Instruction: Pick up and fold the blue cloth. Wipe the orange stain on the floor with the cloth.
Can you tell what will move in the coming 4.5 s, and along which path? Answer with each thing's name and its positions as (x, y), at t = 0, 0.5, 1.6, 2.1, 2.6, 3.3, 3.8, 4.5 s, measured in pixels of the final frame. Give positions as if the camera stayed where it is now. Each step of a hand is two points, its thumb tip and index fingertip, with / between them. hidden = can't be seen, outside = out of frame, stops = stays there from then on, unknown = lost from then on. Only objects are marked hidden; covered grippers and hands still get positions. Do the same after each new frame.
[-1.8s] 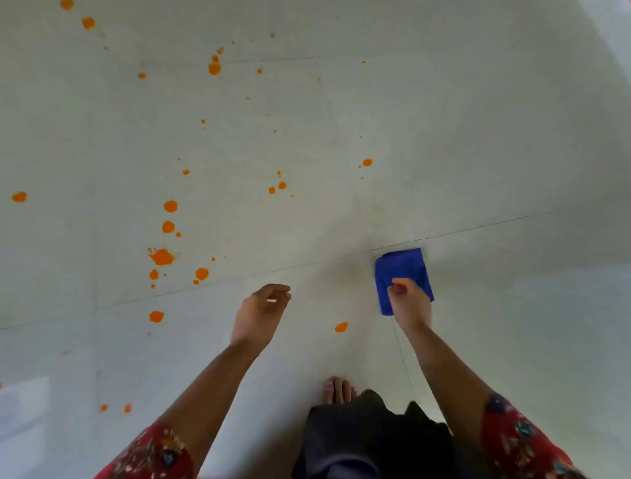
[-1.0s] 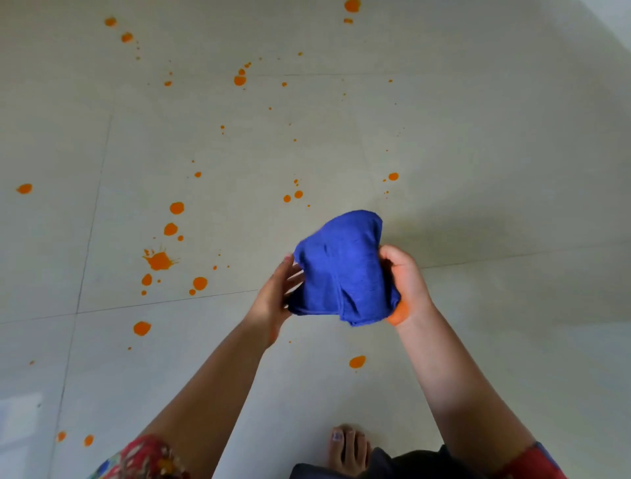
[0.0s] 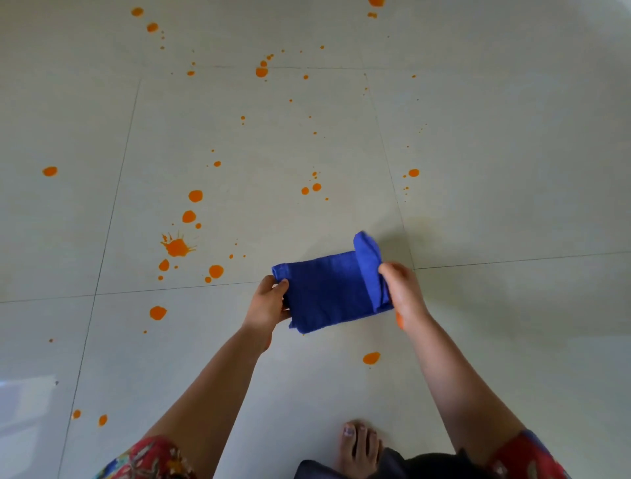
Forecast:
blue cloth: (335, 286) (315, 297) (423, 313) (394, 343) (403, 323) (323, 360) (312, 309) (203, 390)
left hand: (283, 282)/(291, 278) (286, 287)/(291, 277) (308, 300)/(319, 286) (276, 331)/(270, 300) (268, 338)/(261, 306) (238, 329)/(242, 303) (173, 408)/(188, 357) outside
right hand: (377, 271)/(385, 279) (364, 278)/(358, 266) (422, 332)/(429, 322) (372, 357)/(384, 326) (373, 326)/(383, 293) (315, 380)/(288, 365) (299, 327)/(278, 310) (198, 420)/(161, 412)

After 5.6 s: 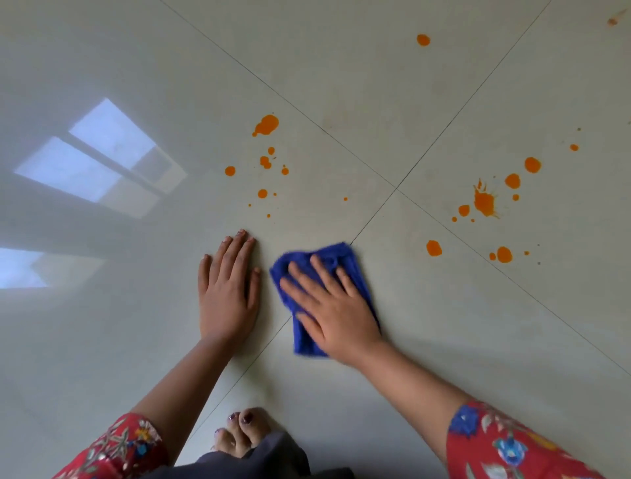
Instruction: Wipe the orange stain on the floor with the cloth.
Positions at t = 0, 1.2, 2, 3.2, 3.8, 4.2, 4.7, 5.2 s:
blue cloth: (323, 296) (286, 250) (277, 203) (270, 144) (295, 185) (243, 184) (283, 222) (353, 277)
left hand: (253, 268)/(249, 239) (200, 203)/(189, 176) (195, 202)/(188, 177) (204, 205)/(187, 178) (207, 204)/(187, 178) (196, 203)/(181, 176) (192, 201)/(184, 178) (269, 227)/(266, 202)
right hand: (299, 308)/(287, 274) (264, 267)/(242, 238) (250, 208)/(246, 176) (254, 151)/(250, 123) (289, 199)/(272, 175) (225, 196)/(208, 170) (265, 237)/(248, 208) (340, 296)/(321, 266)

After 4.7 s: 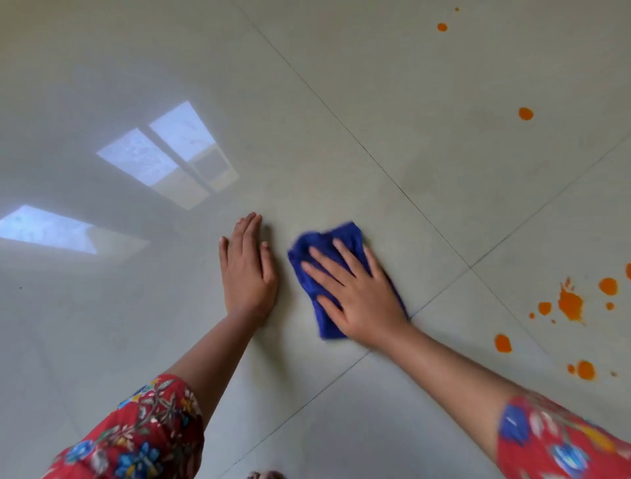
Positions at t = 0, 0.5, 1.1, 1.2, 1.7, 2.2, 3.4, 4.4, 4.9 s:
blue cloth: (343, 281) (407, 357) (441, 354) (433, 415) (519, 386) (544, 408) (592, 320) outside outside
left hand: (261, 243)/(257, 217) (331, 287)/(332, 258) (380, 330)/(391, 293) (388, 331)/(401, 295) (424, 339)/(435, 295) (458, 334)/(454, 280) (446, 329)/(431, 284) (539, 318)/(530, 276) (587, 325)/(560, 274)
right hand: (323, 292)/(311, 258) (388, 373)/(374, 335) (414, 356)/(423, 317) (416, 428)/(403, 385) (493, 396)/(490, 345) (502, 418)/(497, 369) (563, 305)/(579, 275) (612, 364)/(615, 326) (629, 343)/outside

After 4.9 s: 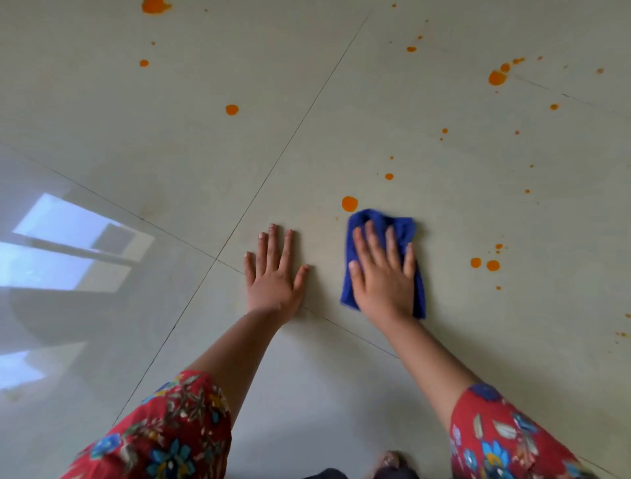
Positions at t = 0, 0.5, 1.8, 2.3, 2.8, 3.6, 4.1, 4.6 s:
blue cloth: (383, 262) (349, 244) (419, 318) (496, 351) (517, 324) (479, 360) (433, 348) outside
left hand: (306, 265)/(287, 231) (294, 262)/(285, 230) (368, 268)/(366, 232) (396, 313)/(385, 247) (398, 314)/(385, 247) (422, 324)/(413, 266) (438, 259)/(436, 241) (471, 255)/(473, 247)
right hand: (354, 262)/(361, 230) (329, 254)/(316, 228) (391, 318)/(389, 285) (460, 347)/(466, 310) (487, 322)/(491, 288) (451, 353)/(455, 319) (457, 316)/(446, 305) outside

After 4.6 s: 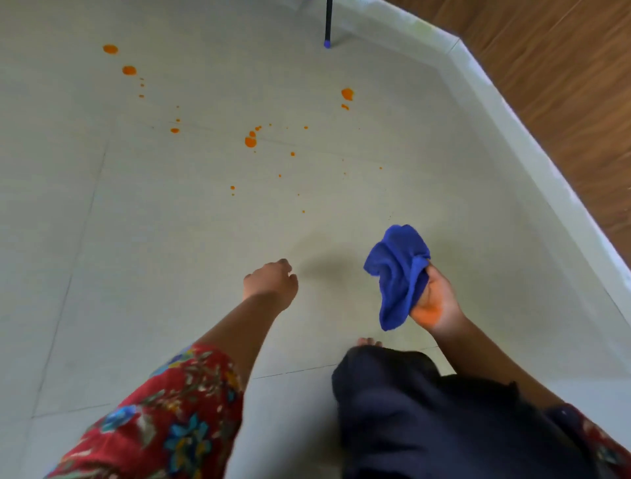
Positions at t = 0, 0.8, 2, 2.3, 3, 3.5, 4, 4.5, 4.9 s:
blue cloth: (398, 273) (400, 282) (372, 254) (377, 219) (317, 225) (299, 208) (300, 219) (283, 212) (284, 201)
left hand: (289, 270)/(288, 264) (327, 273)/(325, 249) (338, 260)/(329, 230) (316, 247)/(300, 221) (281, 254)/(264, 230) (280, 254)/(264, 230) (272, 247)/(256, 226) (227, 251)/(206, 232) (227, 251)/(206, 232)
right hand: (417, 262)/(404, 259) (385, 288)/(385, 269) (360, 259)/(353, 242) (363, 220)/(363, 209) (302, 232)/(296, 212) (284, 213)/(279, 196) (283, 223)/(279, 205) (267, 215)/(263, 201) (271, 204)/(267, 191)

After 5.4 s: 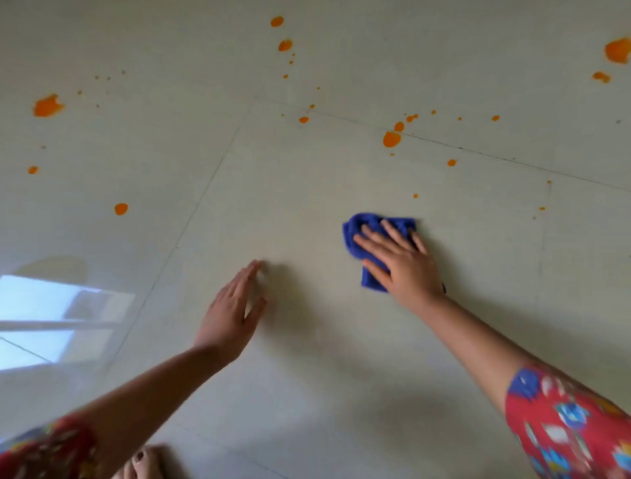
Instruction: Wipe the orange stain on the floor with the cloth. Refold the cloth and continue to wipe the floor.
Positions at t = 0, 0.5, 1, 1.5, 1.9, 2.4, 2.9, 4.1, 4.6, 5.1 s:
blue cloth: (385, 250) (297, 291) (194, 272) (94, 275) (51, 289) (94, 269) (103, 230) (99, 235) (150, 227) (154, 184)
left hand: (267, 297)/(258, 261) (204, 310)/(217, 295) (154, 245)/(192, 247) (65, 236)/(118, 247) (26, 258)/(69, 272) (62, 306)/(57, 288) (79, 245)/(90, 230) (24, 208)/(25, 189) (38, 249)/(11, 235) (9, 217)/outside
right hand: (366, 261)/(360, 238) (284, 317)/(261, 298) (214, 213)/(174, 238) (100, 257)/(118, 256) (29, 292)/(67, 277) (127, 202)/(103, 204) (135, 161)/(100, 181) (100, 182)/(108, 169) (135, 242)/(130, 218) (143, 186)/(137, 168)

